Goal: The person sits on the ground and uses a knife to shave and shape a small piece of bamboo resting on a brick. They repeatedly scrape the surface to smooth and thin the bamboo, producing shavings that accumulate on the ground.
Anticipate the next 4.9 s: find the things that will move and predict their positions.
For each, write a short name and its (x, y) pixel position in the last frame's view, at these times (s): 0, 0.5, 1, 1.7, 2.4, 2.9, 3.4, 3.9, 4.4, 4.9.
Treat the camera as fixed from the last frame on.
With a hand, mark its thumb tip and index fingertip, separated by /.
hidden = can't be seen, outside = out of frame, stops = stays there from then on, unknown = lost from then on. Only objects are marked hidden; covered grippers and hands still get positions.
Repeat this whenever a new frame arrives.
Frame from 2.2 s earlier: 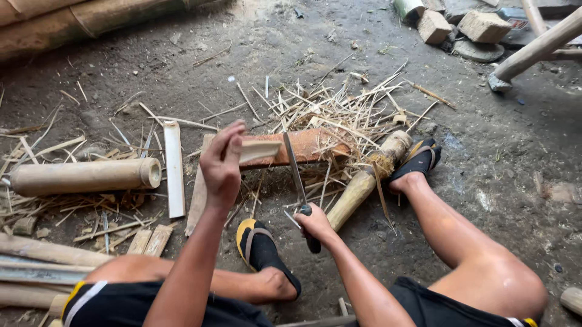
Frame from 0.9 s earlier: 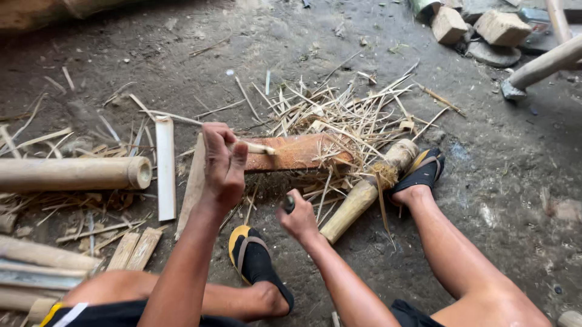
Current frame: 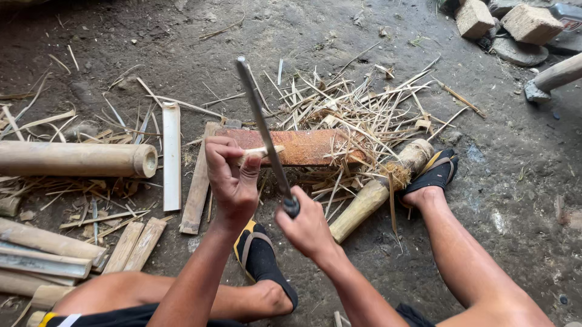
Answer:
long knife with black handle: (268, 141) (285, 177) (290, 147) (287, 165) (308, 192) (293, 187) (248, 187) (283, 167) (277, 172) (278, 163)
split bamboo strip: (257, 152) (258, 146) (258, 137) (252, 135) (248, 122) (267, 157) (241, 173) (244, 163) (250, 162) (255, 156)
left hand: (254, 157)/(237, 155) (255, 151)/(238, 148) (248, 129)/(234, 131) (247, 120)/(228, 122) (268, 128)/(273, 134) (249, 138)/(243, 130) (193, 174)/(206, 172) (201, 168)/(212, 168) (207, 158)/(218, 163) (219, 159)/(228, 159)
right hand: (279, 209)/(287, 209) (285, 199)/(292, 196) (291, 189)/(298, 186) (292, 195)/(299, 188) (309, 230)/(316, 219) (292, 224)/(304, 219) (258, 218)/(266, 208) (284, 202)/(294, 198) (287, 202)/(290, 198) (281, 207)/(290, 200)

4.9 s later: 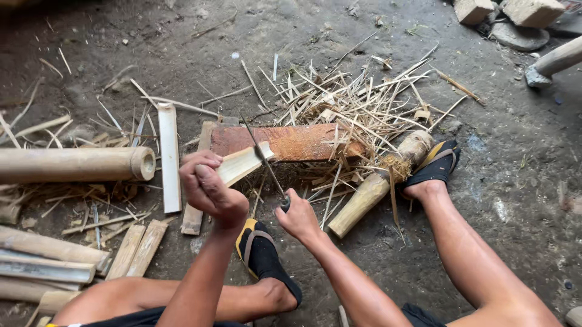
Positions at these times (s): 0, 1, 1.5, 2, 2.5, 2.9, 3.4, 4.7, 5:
long knife with black handle: (267, 165) (279, 185) (277, 229) (260, 179) (289, 198) (256, 171) (276, 190) (290, 171) (304, 197)
split bamboo strip: (238, 164) (255, 196) (260, 202) (246, 202) (241, 205) (231, 197) (231, 201) (243, 185) (262, 170)
left hand: (202, 170)/(212, 169) (248, 212)/(241, 209) (248, 222)/(244, 219) (227, 220)/(226, 220) (223, 219)/(223, 220) (208, 216)/(208, 218) (203, 218)/(204, 220) (224, 179)/(221, 183) (244, 146)/(247, 148)
right hand: (273, 210)/(281, 202) (295, 233)/(303, 223) (290, 247)/(291, 235) (285, 232)/(290, 221) (299, 220)/(305, 217) (284, 218)/(289, 208) (299, 222)/(303, 213) (293, 201)/(301, 198) (301, 228)/(306, 230)

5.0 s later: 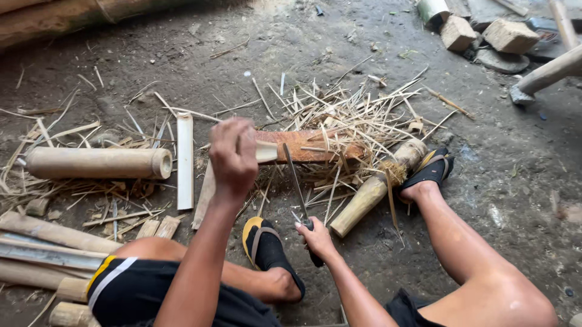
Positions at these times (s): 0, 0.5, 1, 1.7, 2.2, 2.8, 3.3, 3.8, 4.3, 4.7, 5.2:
long knife with black handle: (299, 195) (262, 145) (277, 149) (253, 119) (271, 144) (266, 156) (225, 154) (278, 187) (269, 177) (252, 169) (275, 163)
split bamboo strip: (259, 152) (253, 141) (253, 138) (252, 128) (242, 132) (226, 129) (230, 134) (219, 136) (212, 139) stops
left hand: (244, 128)/(247, 132) (238, 134)/(231, 132) (247, 136)/(239, 134) (245, 131)/(233, 129) (227, 131)/(221, 133) (211, 131)/(202, 128) (201, 132)/(195, 131) (198, 136)/(194, 137) (190, 138)/(186, 137) (190, 141)/(187, 140) (174, 137)/(177, 139)
right hand: (295, 224)/(300, 227) (270, 198)/(279, 198) (284, 187)/(292, 187) (275, 195)/(280, 190) (277, 186)/(286, 190) (279, 200)/(286, 201) (262, 201)/(266, 198) (276, 199)/(282, 195) (273, 200)/(278, 198) (266, 203)/(272, 195) (279, 193)/(288, 195)

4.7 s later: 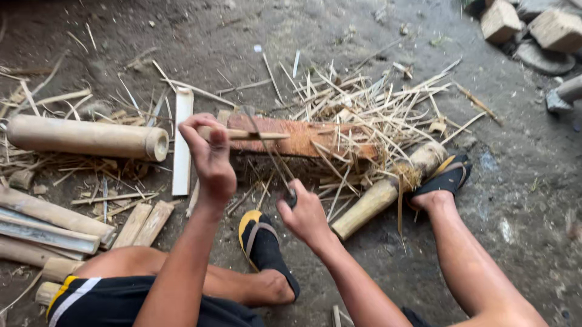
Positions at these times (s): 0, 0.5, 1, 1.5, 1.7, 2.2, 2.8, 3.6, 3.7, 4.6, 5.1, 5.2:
long knife with black handle: (272, 161) (295, 155) (294, 159) (302, 167) (317, 169) (322, 149) (202, 218) (213, 192) (218, 188) (307, 172) (295, 140) (295, 142)
split bamboo strip: (243, 134) (241, 138) (250, 150) (287, 134) (286, 104) (307, 75) (123, 250) (142, 247) stops
split bamboo strip with white inner face: (182, 148) (182, 148) (182, 148) (182, 148) (182, 148) (182, 148) (182, 148) (113, 156) (114, 146) (263, 135) (273, 134) (268, 137)
left hand: (212, 133)/(209, 130) (196, 127)/(197, 128) (216, 129)/(213, 127) (263, 101)/(241, 96) (296, 103)/(262, 88) (322, 64)/(292, 36) (162, 245)/(138, 235) (184, 189)/(171, 185) (185, 189)/(176, 186) (237, 112)/(246, 114) (255, 110)/(263, 114) (252, 114)/(259, 117)
right hand: (283, 199)/(289, 190) (297, 188)/(305, 190) (299, 196)/(306, 197) (304, 200)/(310, 201) (310, 200)/(314, 206) (308, 178)/(311, 183) (226, 253)/(239, 252) (227, 231)/(238, 227) (230, 230)/(241, 226) (308, 210)/(316, 203) (293, 177)/(301, 176) (294, 180)/(301, 180)

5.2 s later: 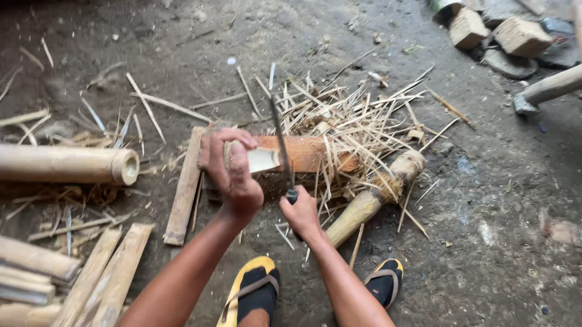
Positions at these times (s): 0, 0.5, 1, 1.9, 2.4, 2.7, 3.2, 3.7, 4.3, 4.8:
long knife with black handle: (284, 154) (283, 176) (232, 200) (269, 166) (269, 161) (276, 163) (267, 185) (255, 210) (274, 163) (277, 162)
split bamboo strip with white inner face: (258, 160) (249, 180) (259, 207) (243, 189) (243, 180) (246, 188) (276, 214) (258, 203) (237, 180) (236, 162)
left hand: (241, 141)/(249, 143) (237, 186)/(230, 175) (226, 205)/(220, 201) (206, 187)/(194, 183) (208, 183)/(196, 177) (212, 185)/(198, 180) (267, 233)/(255, 231) (233, 218)/(222, 213) (213, 192)/(210, 185) (214, 164)/(204, 150)
right hand: (285, 196)/(292, 194) (288, 223)/(296, 217) (270, 258)/(277, 242) (281, 211)/(290, 202) (279, 207)/(285, 198) (286, 209)/(293, 206) (286, 253)/(293, 242) (274, 236)/(278, 228) (281, 210)/(288, 206) (289, 207)/(295, 203)

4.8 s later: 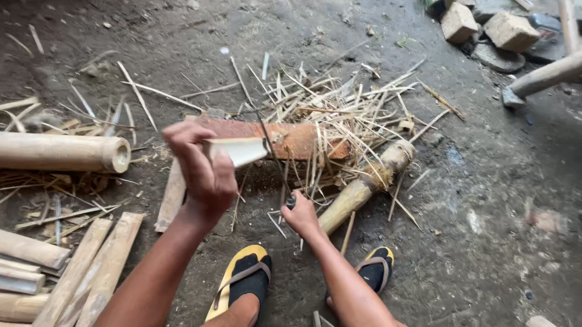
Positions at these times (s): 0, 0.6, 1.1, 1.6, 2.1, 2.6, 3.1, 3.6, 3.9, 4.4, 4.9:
long knife with black handle: (276, 159) (301, 182) (295, 175) (217, 189) (240, 179) (213, 184) (283, 189) (278, 194) (242, 162) (264, 187) (260, 167)
split bamboo strip with white inner face: (236, 151) (244, 170) (251, 186) (248, 191) (245, 194) (247, 191) (241, 188) (232, 177) (235, 176) (225, 173) (234, 173)
left hand: (215, 154)/(206, 140) (239, 179)/(232, 167) (249, 212)/(235, 198) (240, 219)/(231, 211) (235, 215)/(225, 213) (228, 208)/(223, 204) (225, 203)/(218, 204) (227, 196)/(211, 191) (221, 194)/(210, 193) (205, 181)/(200, 189) (211, 180)/(206, 188)
right hand: (287, 203)/(292, 199) (308, 222)/(317, 214) (305, 227)/(313, 219) (270, 248)/(277, 236) (270, 243)/(276, 233) (268, 238)/(272, 225) (282, 210)/(287, 206) (278, 223)/(287, 218) (263, 226)/(271, 220) (274, 214)/(276, 210) (270, 207)/(278, 197)

